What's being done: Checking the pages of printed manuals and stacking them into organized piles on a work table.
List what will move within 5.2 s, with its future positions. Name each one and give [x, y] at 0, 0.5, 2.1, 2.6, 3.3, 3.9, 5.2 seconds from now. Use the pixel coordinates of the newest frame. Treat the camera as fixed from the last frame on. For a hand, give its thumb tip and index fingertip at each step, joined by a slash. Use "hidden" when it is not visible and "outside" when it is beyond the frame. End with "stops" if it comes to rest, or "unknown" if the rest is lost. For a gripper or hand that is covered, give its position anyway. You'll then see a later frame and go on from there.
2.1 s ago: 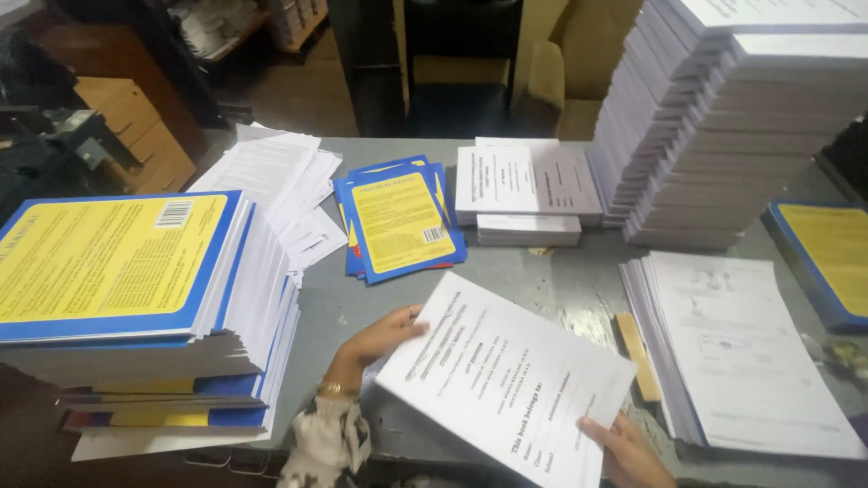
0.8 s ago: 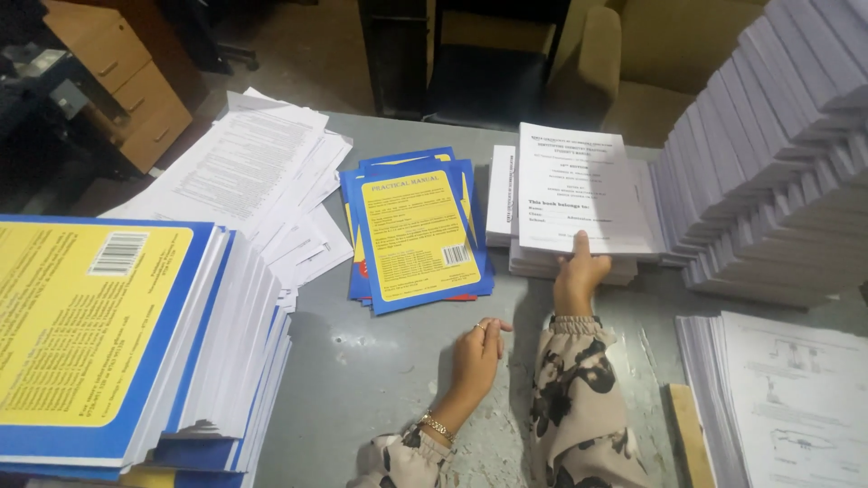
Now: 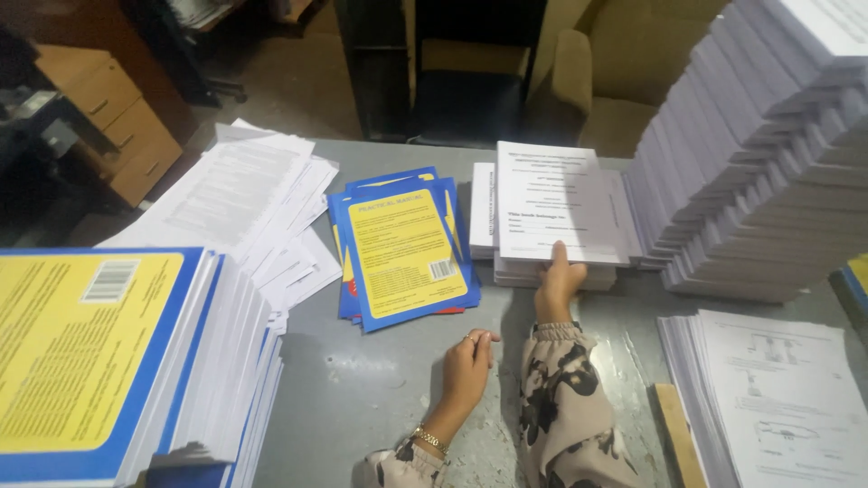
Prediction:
printed manual page block: [61, 359] [61, 359] [61, 359] [61, 359] outside outside [541, 466]
blue front cover with photo: hidden hidden hidden hidden hidden outside [539, 486]
yellow back cover with barcode: [57, 355] [57, 355] [57, 355] [57, 355] [84, 476] hidden hidden
left hand: [487, 335]/[498, 343] [488, 335]/[500, 343] outside [149, 470]/[103, 457] outside outside [414, 474]/[410, 442]

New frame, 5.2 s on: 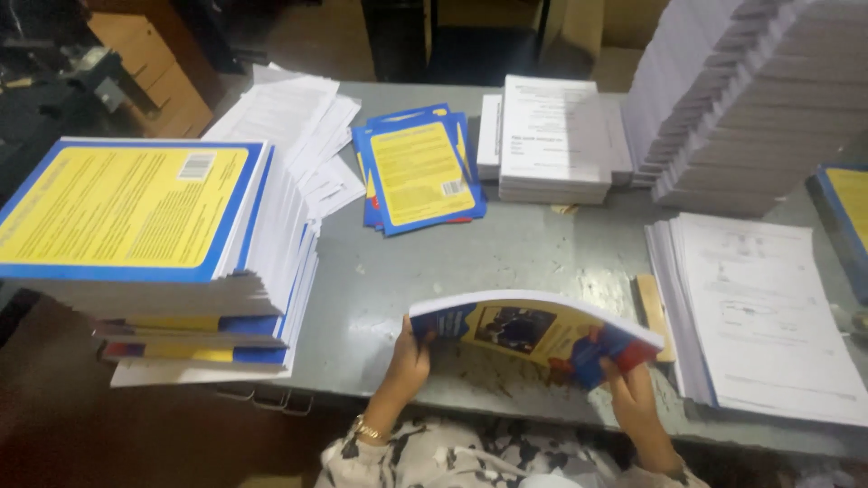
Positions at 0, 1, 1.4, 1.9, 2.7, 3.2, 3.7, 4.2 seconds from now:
printed manual page block: [532, 325] [550, 329] [549, 328] [556, 325] stops
blue front cover with photo: [529, 338] [557, 324] [551, 323] [550, 313] [505, 304] [423, 296] [411, 174] [424, 164]
left hand: [429, 329]/[425, 307] [548, 352]/[544, 340] [534, 417]/[533, 400] [531, 387]/[531, 379] [470, 390]/[463, 389] [391, 357]/[377, 360] [383, 275]/[385, 254] [463, 225]/[453, 195]
right hand: [602, 356]/[599, 337] [560, 397]/[559, 390] [562, 399]/[559, 388] [584, 424]/[559, 421] [517, 262]/[521, 243] [496, 274]/[499, 252] [513, 295]/[505, 278] [572, 446]/[554, 444]

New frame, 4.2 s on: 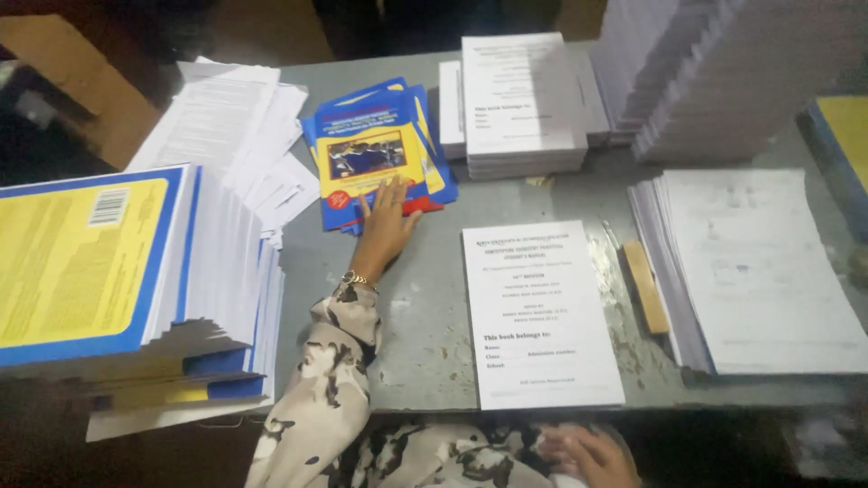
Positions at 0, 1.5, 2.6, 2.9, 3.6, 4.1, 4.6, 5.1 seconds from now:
printed manual page block: [540, 312] [493, 329] [486, 316] stops
yellow back cover with barcode: hidden [492, 331] [484, 312] [486, 315] [512, 320] [514, 299] [674, 293] [362, 138]
left hand: [426, 213]/[412, 182] [485, 288]/[512, 293] [450, 253]/[444, 222] [448, 234]/[446, 232] [450, 332]/[465, 342] [499, 382]/[506, 354] [500, 382]/[507, 354] [489, 378]/[492, 357]
right hand: [561, 435]/[545, 432] [488, 465]/[458, 415] [489, 408]/[459, 387] [473, 417]/[461, 389] [467, 413]/[475, 377] [535, 391]/[535, 374] [687, 334]/[695, 325] [367, 207]/[342, 195]

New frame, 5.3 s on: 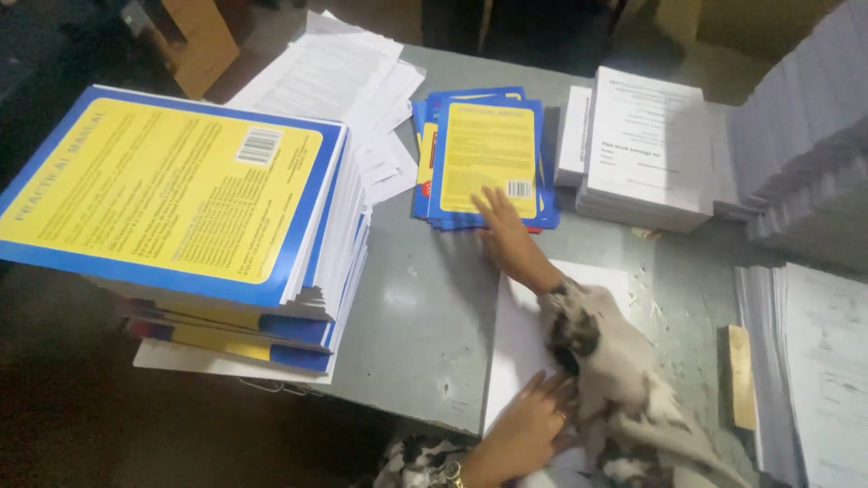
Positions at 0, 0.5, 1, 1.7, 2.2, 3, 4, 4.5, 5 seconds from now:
printed manual page block: [556, 359] [556, 359] [571, 365] [600, 410] [606, 383] [610, 281] [673, 125] [669, 128] [665, 144]
left hand: [583, 437]/[587, 404] [519, 373]/[531, 375] [419, 334]/[437, 317] [524, 393]/[527, 377] [504, 380]/[509, 364] [524, 272]/[519, 250] [611, 115]/[596, 110] [591, 118]/[585, 122] [487, 266]/[487, 255]
right hand: [484, 239]/[476, 206] [552, 464]/[535, 433] [653, 432]/[636, 406] [705, 458]/[705, 434] [696, 439]/[705, 420] [730, 318]/[712, 306] [735, 174]/[755, 172] [736, 184]/[745, 178] [678, 186]/[673, 189]

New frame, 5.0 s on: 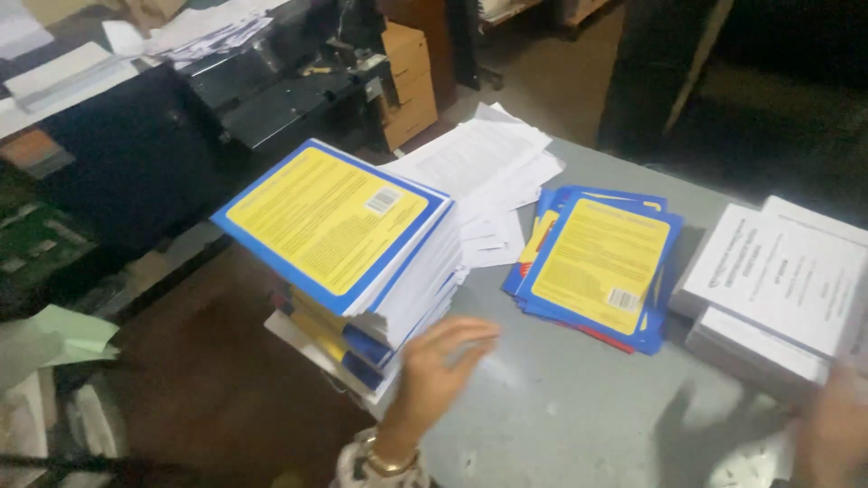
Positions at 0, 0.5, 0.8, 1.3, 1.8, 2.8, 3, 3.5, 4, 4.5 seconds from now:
printed manual page block: [330, 220] [330, 220] [331, 202] [391, 381] outside outside outside outside outside outside
left hand: [496, 344]/[497, 333] [344, 325]/[336, 288] [341, 303]/[338, 278] outside outside outside outside outside outside/[528, 466] outside/[519, 468]
right hand: [827, 361]/[826, 363] [566, 450]/[562, 425] outside/[569, 476] outside outside outside outside outside outside outside

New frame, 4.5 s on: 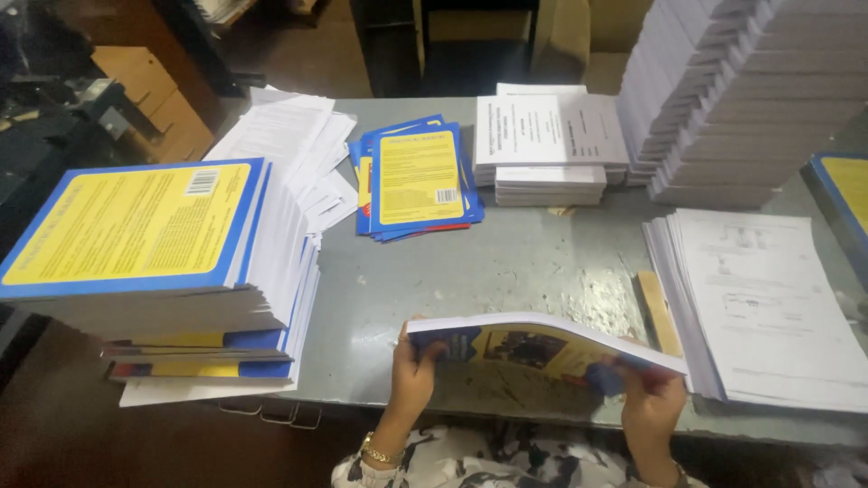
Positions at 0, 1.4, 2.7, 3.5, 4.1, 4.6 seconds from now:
printed manual page block: [542, 339] [544, 323] [541, 314] stops
blue front cover with photo: [540, 350] [543, 322] [528, 307] [477, 302] [418, 313] [377, 161]
left hand: [441, 339]/[435, 327] [520, 254]/[536, 244] [536, 343]/[533, 338] [447, 351]/[437, 331] [401, 371]/[383, 376] [397, 251]/[408, 239]
right hand: [618, 362]/[622, 348] [553, 387]/[555, 382] [551, 424]/[560, 394] [497, 260]/[497, 244] stops

